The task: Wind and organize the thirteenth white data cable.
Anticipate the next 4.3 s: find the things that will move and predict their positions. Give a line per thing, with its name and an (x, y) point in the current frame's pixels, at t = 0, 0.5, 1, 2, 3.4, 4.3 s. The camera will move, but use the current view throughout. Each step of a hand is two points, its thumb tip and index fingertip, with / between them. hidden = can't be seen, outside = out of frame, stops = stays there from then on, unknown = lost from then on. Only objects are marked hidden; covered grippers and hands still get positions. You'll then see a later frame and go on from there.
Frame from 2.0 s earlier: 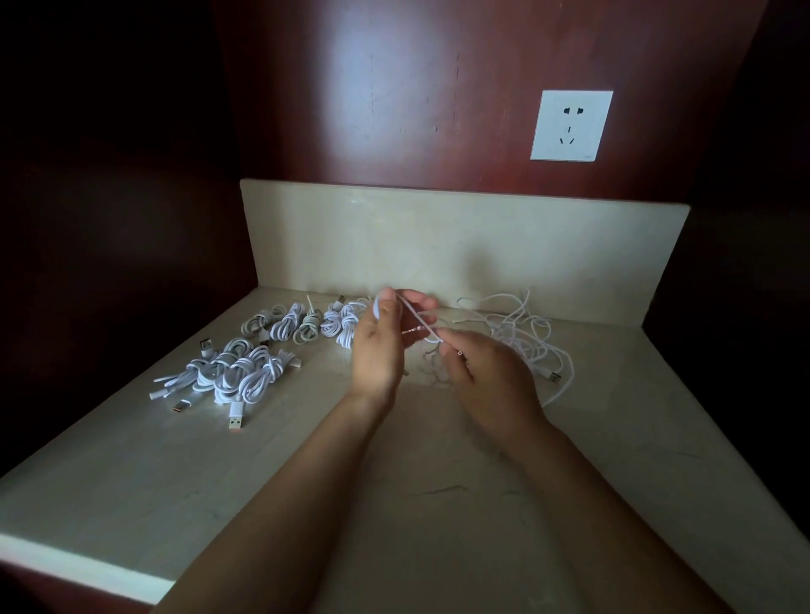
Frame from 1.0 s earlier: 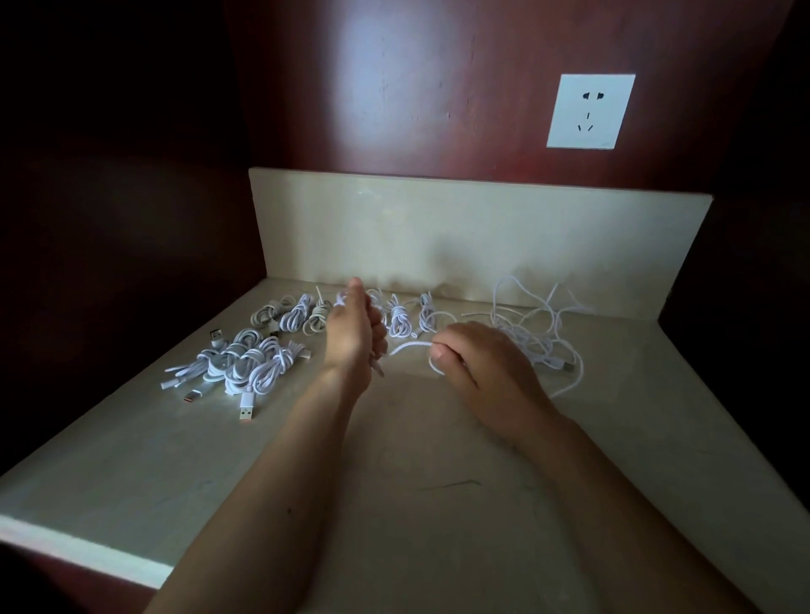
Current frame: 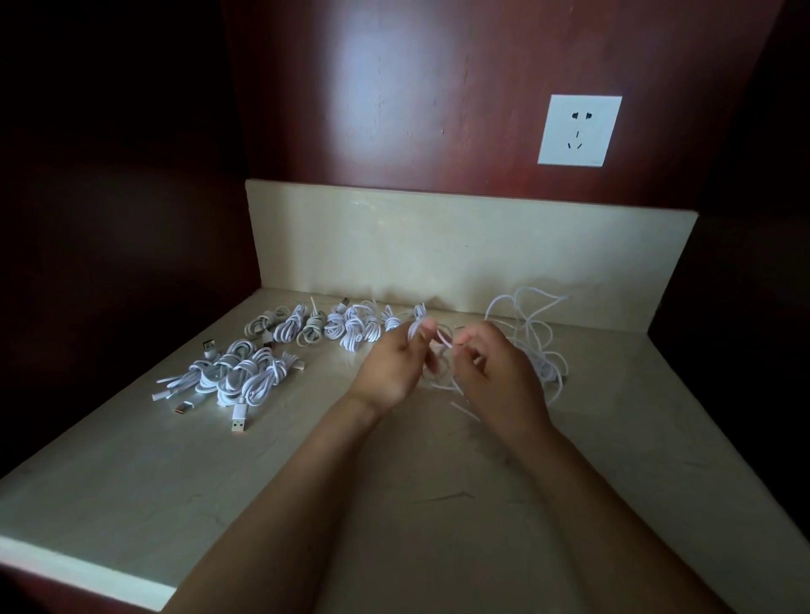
white data cable: (438, 337) (381, 338) (398, 369) (440, 335) (427, 367) (376, 330)
left hand: (430, 313)/(444, 346) (355, 296)/(382, 314) (371, 302)/(381, 328) (441, 322)/(453, 351) (439, 315)/(443, 374) (353, 290)/(387, 297)
right hand: (456, 349)/(458, 350) (429, 374)/(414, 367) (428, 368)/(428, 377) (466, 337)/(464, 342) (442, 344)/(446, 354) (423, 370)/(427, 377)

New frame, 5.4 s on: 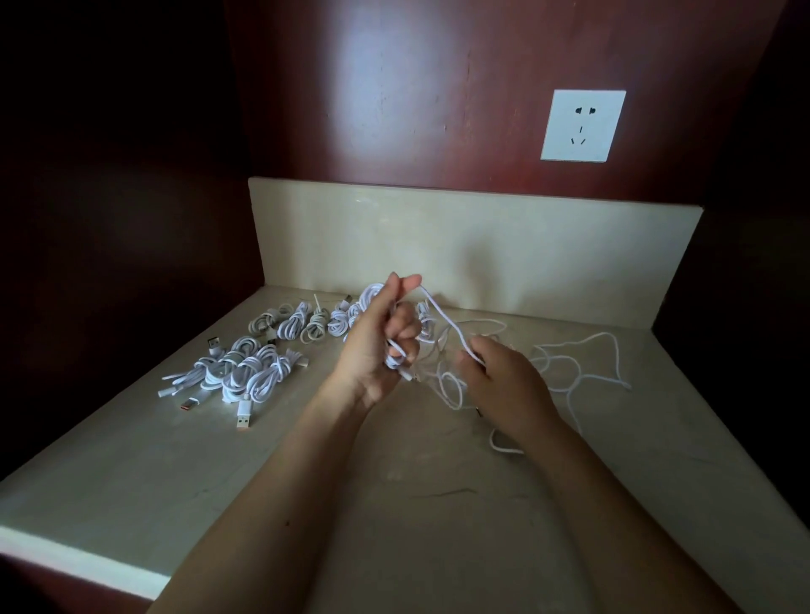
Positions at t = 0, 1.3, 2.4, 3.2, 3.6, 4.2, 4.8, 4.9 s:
white data cable: (397, 332) (425, 327) (402, 373) (409, 314) (387, 335) (420, 339) (415, 331) (424, 336)
left hand: (395, 277)/(417, 283) (419, 300)/(435, 328) (383, 296)/(390, 329) (426, 298)/(445, 330) (363, 273)/(382, 299) (431, 303)/(453, 321) (435, 324)/(445, 355) (443, 331)/(436, 362)
right hand: (463, 351)/(480, 372) (445, 354)/(447, 364) (429, 376)/(431, 386) (458, 347)/(460, 352) (492, 366)/(483, 358) (443, 358)/(436, 337) (466, 342)/(450, 336) (463, 348)/(448, 331)

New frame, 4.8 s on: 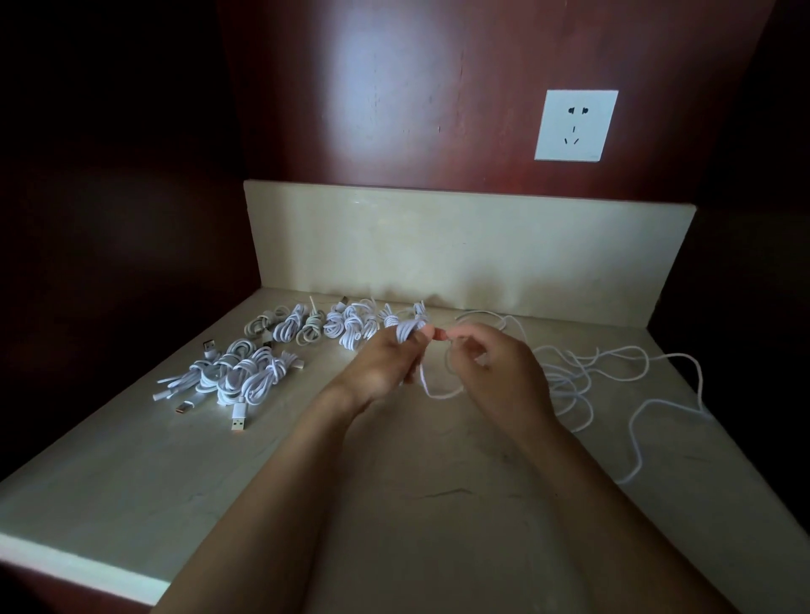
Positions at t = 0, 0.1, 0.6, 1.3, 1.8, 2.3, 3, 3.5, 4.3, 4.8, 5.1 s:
white data cable: (409, 332) (418, 337) (437, 355) (430, 382) (440, 358) (442, 351) (432, 359) (412, 347) (411, 347) (432, 368) (419, 338)
left hand: (429, 325)/(439, 356) (437, 332)/(430, 363) (454, 391)/(462, 378) (426, 403)/(453, 362) (440, 353)/(433, 355) (434, 307)/(415, 343) (429, 313)/(409, 350) (413, 311)/(391, 344) (396, 302)/(382, 340) (424, 316)/(417, 353) (388, 295)/(397, 330)
right hand: (459, 343)/(444, 337) (456, 349)/(442, 332) (450, 351)/(428, 360) (417, 347)/(424, 384) (448, 325)/(453, 357) (447, 318)/(450, 349) (439, 345)/(435, 344) (421, 356)/(409, 374) (397, 378)/(417, 403) (433, 338)/(435, 346) (409, 366)/(409, 383)

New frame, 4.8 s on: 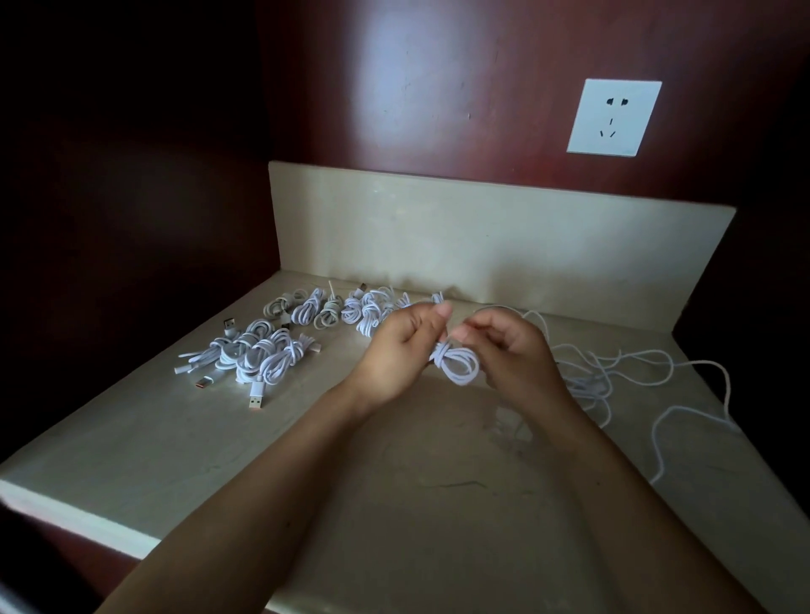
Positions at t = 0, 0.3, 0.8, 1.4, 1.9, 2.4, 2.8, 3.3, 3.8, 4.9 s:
white data cable: (452, 360) (439, 329) (457, 359) (467, 349) (473, 351) (449, 323) (467, 353) (455, 325) (462, 363) (456, 309)
left hand: (447, 306)/(437, 343) (411, 283)/(417, 318) (454, 313)/(434, 342) (467, 332)/(466, 352) (464, 335)/(459, 336) (438, 309)/(430, 314) (456, 336)/(449, 339) (432, 309)/(430, 321) (453, 339)/(447, 344) (434, 294)/(432, 300)
right hand: (454, 330)/(456, 337) (428, 356)/(426, 373) (472, 321)/(471, 336) (489, 312)/(480, 320) (473, 317)/(469, 333) (433, 353)/(432, 375) (491, 312)/(475, 331) (436, 358)/(434, 379) (486, 326)/(464, 341) (443, 338)/(434, 358)

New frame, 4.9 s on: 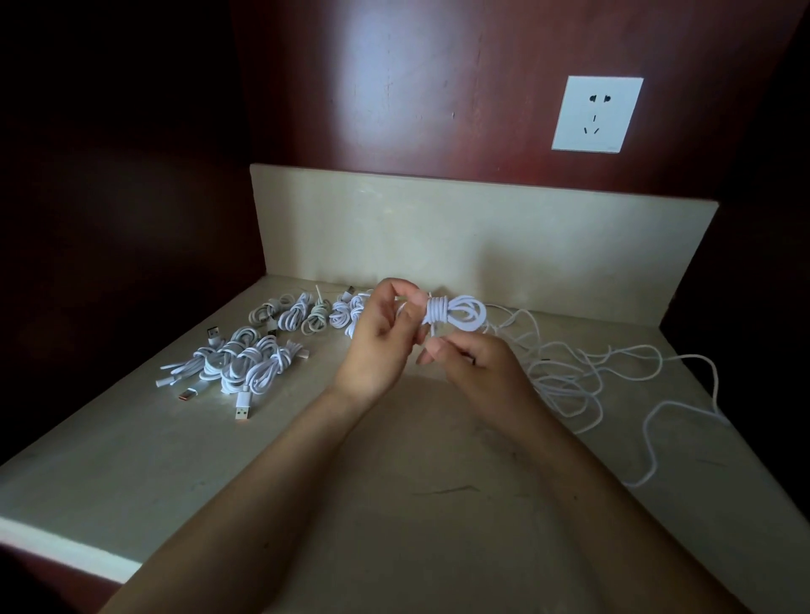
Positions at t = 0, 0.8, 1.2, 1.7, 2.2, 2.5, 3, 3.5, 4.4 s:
white data cable: (445, 311) (451, 321) (452, 329) (443, 328) (457, 331) (459, 331) (453, 338) (445, 342) (306, 358)
left hand: (423, 296)/(420, 303) (445, 325)/(450, 315) (452, 332)/(451, 319) (442, 330)/(442, 315) (458, 344)/(457, 328) (457, 341)/(462, 322) (461, 358)/(460, 326) (463, 350)/(461, 337) (306, 369)/(298, 347)
right hand: (433, 341)/(424, 362) (458, 324)/(465, 357) (465, 331)/(474, 341) (466, 323)/(456, 329) (464, 336)/(458, 344) (461, 331)/(462, 343) (462, 326)/(467, 339) (459, 330)/(466, 363) (327, 340)/(319, 335)

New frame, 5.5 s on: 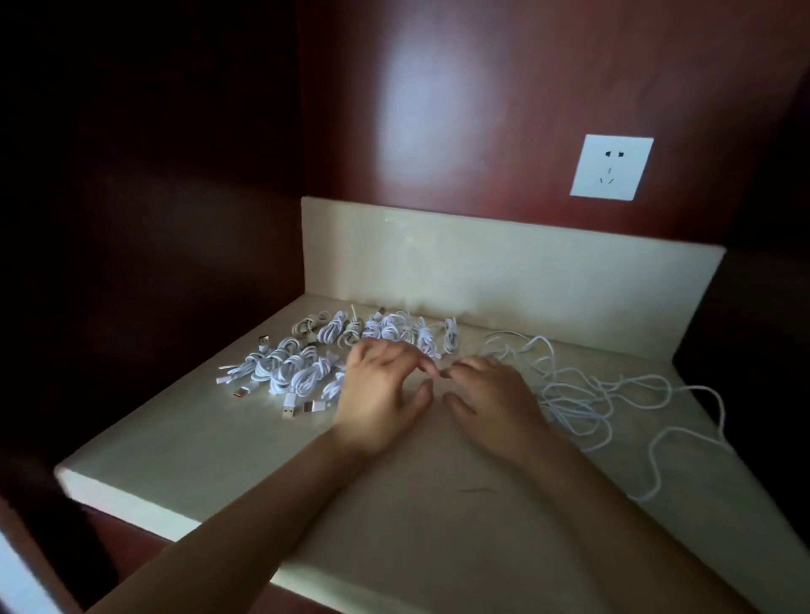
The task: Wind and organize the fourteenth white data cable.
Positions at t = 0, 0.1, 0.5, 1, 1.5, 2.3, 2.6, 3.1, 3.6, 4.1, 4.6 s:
white data cable: (576, 405) (576, 405) (576, 405) (576, 405) (568, 382) (491, 355) (504, 346) (510, 349) (511, 341) (506, 339) (489, 341)
left hand: (429, 382)/(433, 373) (453, 379)/(460, 376) (553, 429)/(566, 413) (538, 425)/(554, 424) (495, 378)/(498, 375) (479, 337)/(487, 341) (484, 351)/(467, 374) (467, 337)/(474, 352) (491, 340)/(475, 366) (476, 344)/(482, 357) (466, 332)/(465, 342)
right hand: (449, 396)/(441, 373) (478, 399)/(472, 378) (581, 428)/(568, 411) (555, 450)/(590, 442) (590, 349)/(586, 342) (491, 358)/(481, 340) (526, 355)/(518, 354) (525, 365)/(521, 360) (528, 344)/(510, 348) (529, 366)/(528, 332) (496, 352)/(493, 360)

